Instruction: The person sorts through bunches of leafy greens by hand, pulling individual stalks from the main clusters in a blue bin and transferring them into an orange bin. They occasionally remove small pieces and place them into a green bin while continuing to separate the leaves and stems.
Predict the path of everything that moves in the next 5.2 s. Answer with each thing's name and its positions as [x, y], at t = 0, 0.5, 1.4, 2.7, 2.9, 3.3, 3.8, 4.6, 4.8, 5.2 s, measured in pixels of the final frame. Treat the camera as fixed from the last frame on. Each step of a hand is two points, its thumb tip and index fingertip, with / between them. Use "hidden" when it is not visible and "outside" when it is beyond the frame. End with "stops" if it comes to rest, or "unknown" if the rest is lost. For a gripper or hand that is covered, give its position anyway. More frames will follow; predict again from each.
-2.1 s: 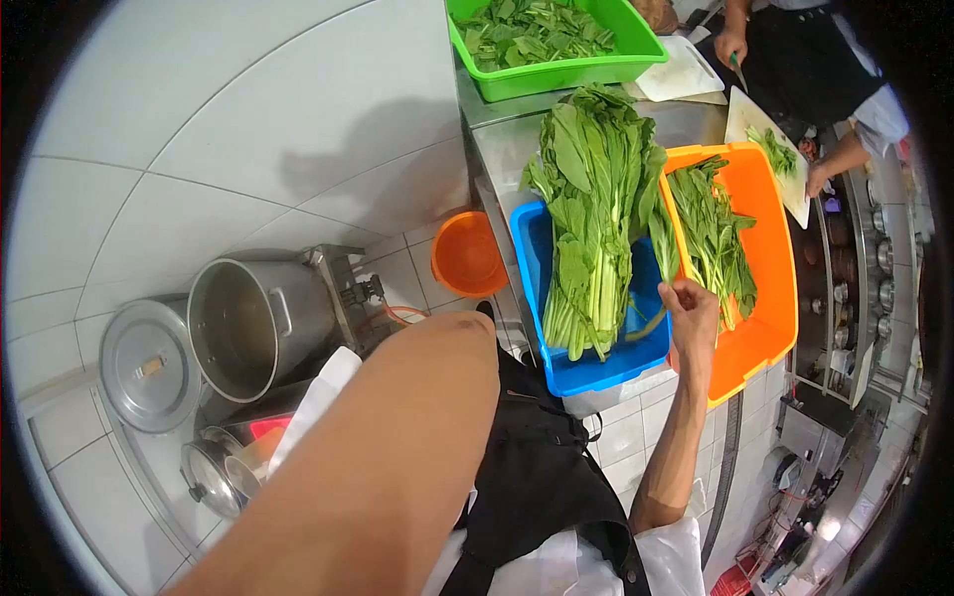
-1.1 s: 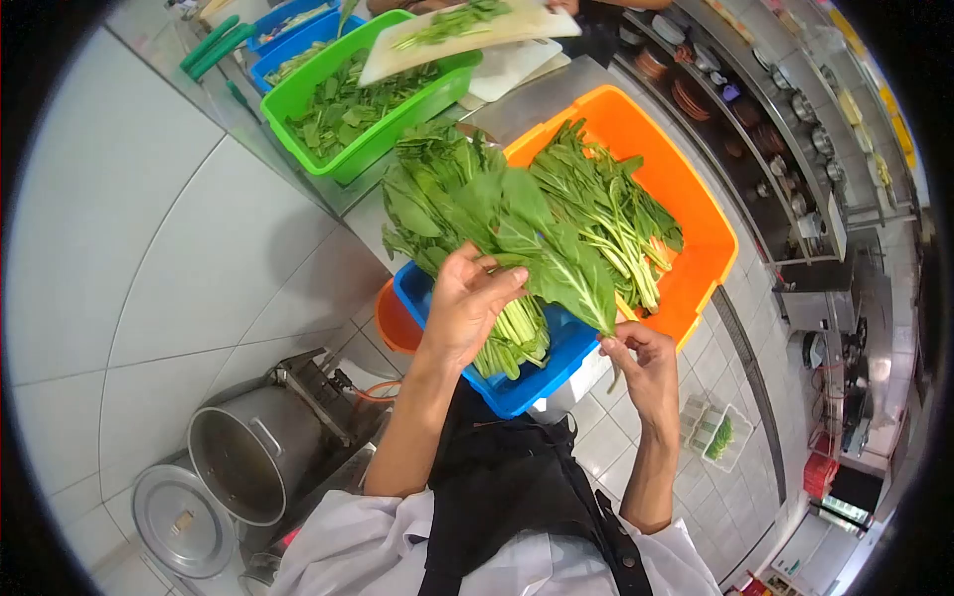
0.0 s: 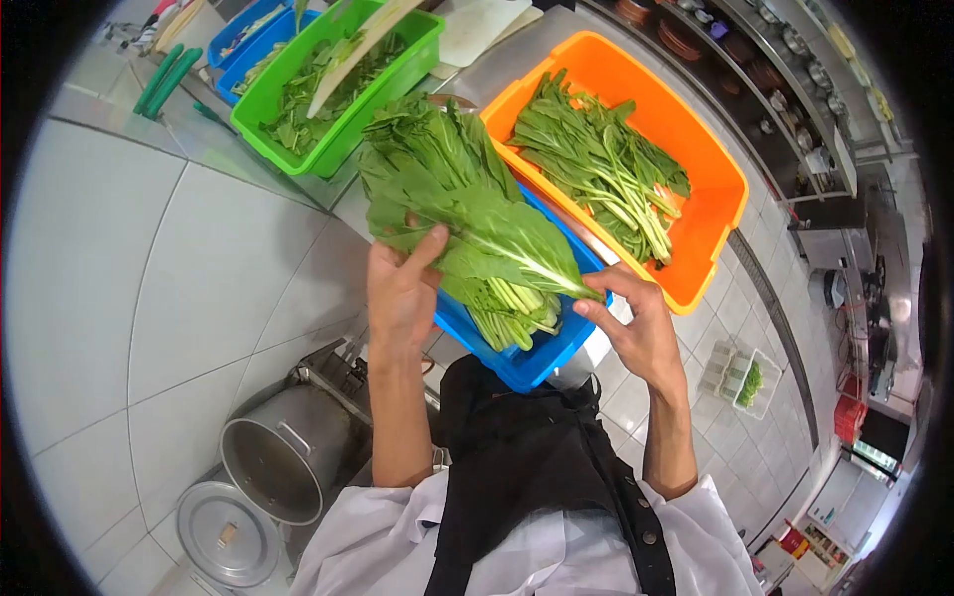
broad green leaf: [484, 235] [490, 290] [418, 324] hidden hidden hidden hidden hidden hidden hidden
small narrow leaf: hidden hidden hidden [477, 295] [475, 293] [484, 293] [335, 102] hidden hidden hidden
left hand: [438, 230]/[423, 203] [544, 310]/[541, 282] [422, 262]/[430, 267] [472, 326]/[462, 330] [462, 311]/[456, 313] [450, 287]/[438, 275] [359, 316]/[356, 310] [478, 346]/[467, 338] [449, 341]/[419, 333] [543, 313]/[542, 303]
right hand: [580, 302]/[582, 287] [572, 300]/[566, 285] [598, 225]/[606, 213] [535, 316]/[543, 304] [539, 328]/[545, 311] [564, 327]/[554, 313] [468, 82]/[467, 69] [528, 281]/[536, 267] [540, 286]/[545, 278] [552, 291]/[546, 284]

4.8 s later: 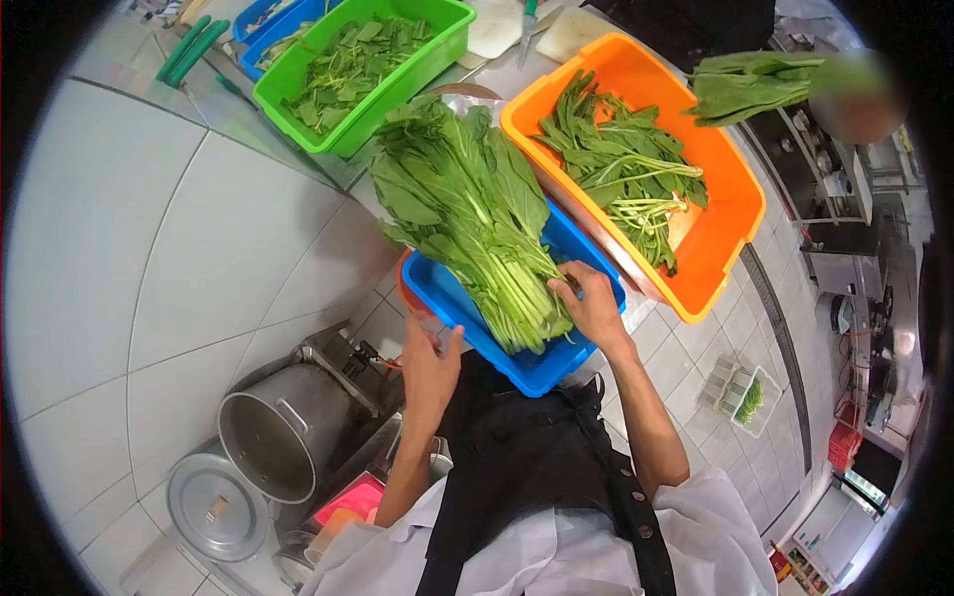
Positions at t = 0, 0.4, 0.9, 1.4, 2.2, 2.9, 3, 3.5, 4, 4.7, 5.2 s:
thin leafy sprig: hidden [552, 292] [541, 297] [533, 295] [554, 292] [592, 265] [563, 258] [523, 299] [535, 280] outside hidden
left hand: [458, 330]/[428, 319] [554, 309]/[554, 299] [546, 296]/[550, 291] [531, 327]/[526, 311] [503, 308]/[510, 307] [513, 297]/[535, 299] [528, 294]/[553, 297] [499, 262]/[509, 254] [544, 274]/[560, 289] outside [370, 173]/[349, 158]
right hand: [554, 282]/[559, 275] [565, 288]/[559, 281] [562, 330]/[573, 293] [632, 273]/[598, 259] [571, 319]/[566, 304] [651, 309]/[640, 284] [615, 322]/[610, 290] [566, 330]/[552, 302] [557, 282]/[548, 260] [679, 308]/[671, 280] [553, 295]/[562, 272]

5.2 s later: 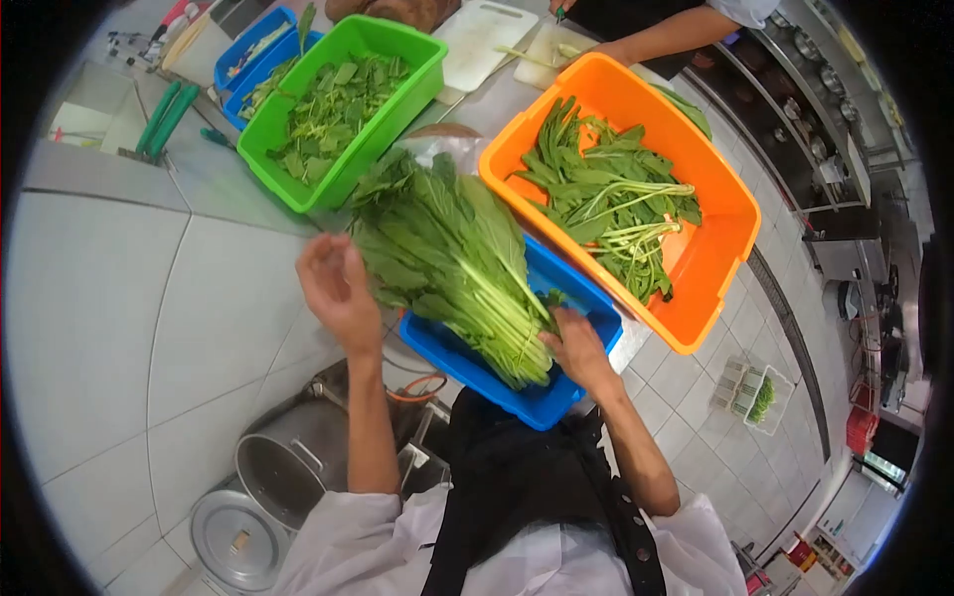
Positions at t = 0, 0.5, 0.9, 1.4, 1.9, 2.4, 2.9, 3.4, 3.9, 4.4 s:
broad-leaved bunch of greens: hidden [494, 275] [494, 275] [491, 272] [515, 323] [453, 273] [458, 293] [455, 306] [463, 321] [454, 326]
left hand: [350, 248]/[328, 234] [486, 348]/[479, 335] [504, 350]/[497, 335] [506, 363]/[502, 355] [504, 364]/[498, 359] [479, 343]/[499, 292] [483, 302]/[492, 284] [479, 341]/[481, 323] [454, 341]/[443, 329] [526, 373]/[511, 353]
right hand: [546, 336]/[553, 311] [558, 333]/[569, 318] [552, 333]/[559, 319] [544, 333]/[555, 318] [599, 357]/[607, 352] [617, 394]/[589, 369] [553, 373]/[551, 353] [558, 376]/[555, 352] stops

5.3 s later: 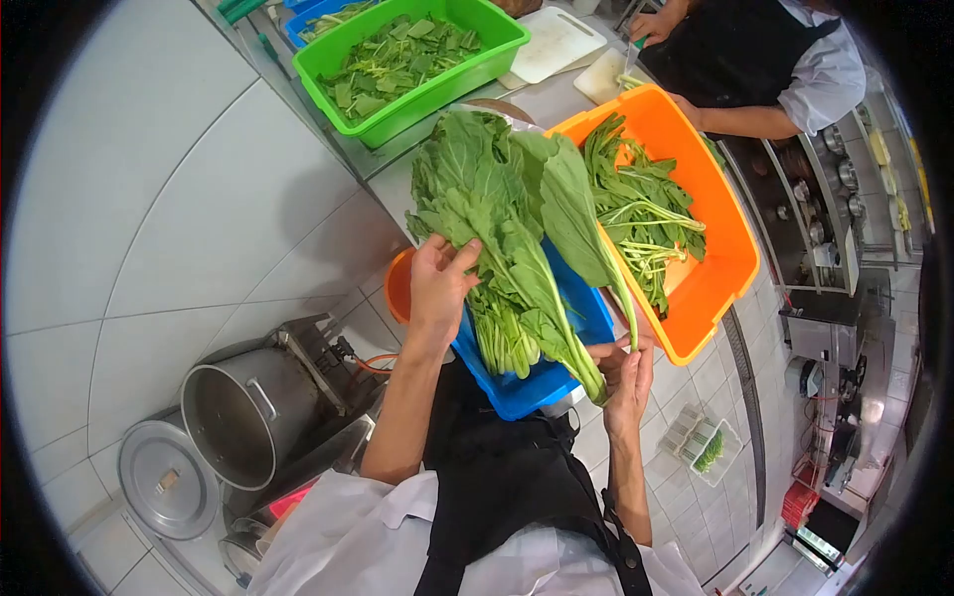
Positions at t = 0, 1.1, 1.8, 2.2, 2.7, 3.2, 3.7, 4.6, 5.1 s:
broad-leaved bunch of greens: [522, 246] [550, 238] [526, 247] [512, 251] [510, 265] [618, 249] [667, 198] stops
left hand: [480, 242]/[473, 227] [684, 262]/[680, 221] [467, 240]/[449, 230] [443, 256]/[442, 247] [463, 285]/[459, 267] [434, 257]/[431, 252] [494, 318]/[482, 301] [485, 327]/[477, 323] [490, 337]/[476, 317]
right hand: [636, 348]/[615, 343] [607, 350]/[600, 328] [581, 354]/[582, 345] [581, 357]/[577, 335] [584, 364]/[576, 351] [664, 365]/[675, 340] [551, 326]/[573, 333] [569, 333]/[572, 332] [574, 319]/[577, 317]

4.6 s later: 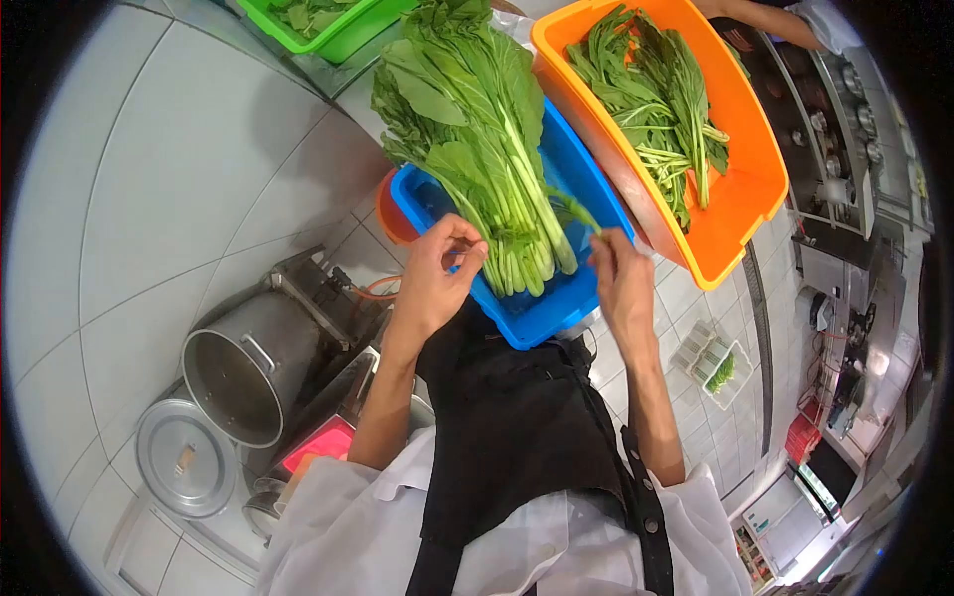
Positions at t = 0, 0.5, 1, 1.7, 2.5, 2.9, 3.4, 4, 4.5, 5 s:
small leafy sprig: [574, 212] [571, 215] [671, 236] [734, 245] [763, 227] [646, 198] hidden hidden hidden hidden
bunch of greens with thick pale stalks: [526, 149] [526, 149] [526, 149] [526, 149] [526, 149] [526, 149] [526, 149] [518, 127] [645, 113] [609, 172]
single leaf with long pale stalk: hidden hidden hidden hidden hidden hidden hidden hidden [590, 106] [526, 112]
left hand: [484, 246]/[474, 242] [491, 256]/[472, 235] [618, 256]/[618, 220] [587, 237]/[586, 236] [619, 251]/[617, 238] [627, 184]/[625, 170] [496, 239]/[465, 217] [498, 230]/[465, 200] [598, 161]/[617, 150] [582, 190]/[569, 165]
right hand: [583, 250]/[587, 248] [587, 232]/[591, 230] [671, 262]/[668, 257] [742, 267]/[724, 271] [765, 249]/[747, 245] [669, 240]/[659, 232] [597, 238]/[600, 217] [562, 241]/[569, 223] [641, 292]/[635, 255] [629, 299]/[613, 261]

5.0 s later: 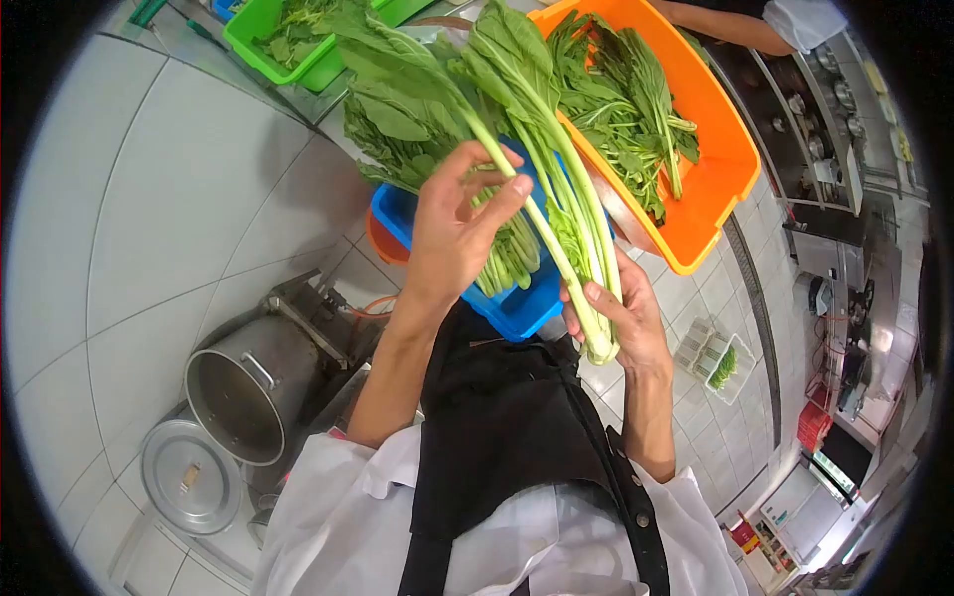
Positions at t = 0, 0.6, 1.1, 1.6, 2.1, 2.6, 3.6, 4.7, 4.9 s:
bunch of greens with thick pale stalks: [555, 164] [549, 139] [563, 138] [501, 147] [501, 147] [501, 147] [501, 147] [512, 152] [526, 155]
single leaf with long pale stalk: [470, 119] [360, 279] [382, 204] [358, 194] [314, 185] [293, 205] [243, 276] hidden hidden
left hand: [525, 182]/[512, 161] [517, 260]/[504, 248] [467, 228]/[456, 200] [389, 192]/[387, 173] [438, 198]/[431, 189] [417, 204]/[410, 194] [319, 268]/[308, 258] [503, 239]/[491, 219] [510, 234]/[497, 207]
right hand: [585, 281]/[571, 249] [563, 241]/[558, 210] [573, 249]/[570, 214] [550, 251]/[559, 208] [519, 255]/[503, 278] [469, 241]/[474, 226] outside [523, 257]/[539, 229] [550, 242]/[549, 219]

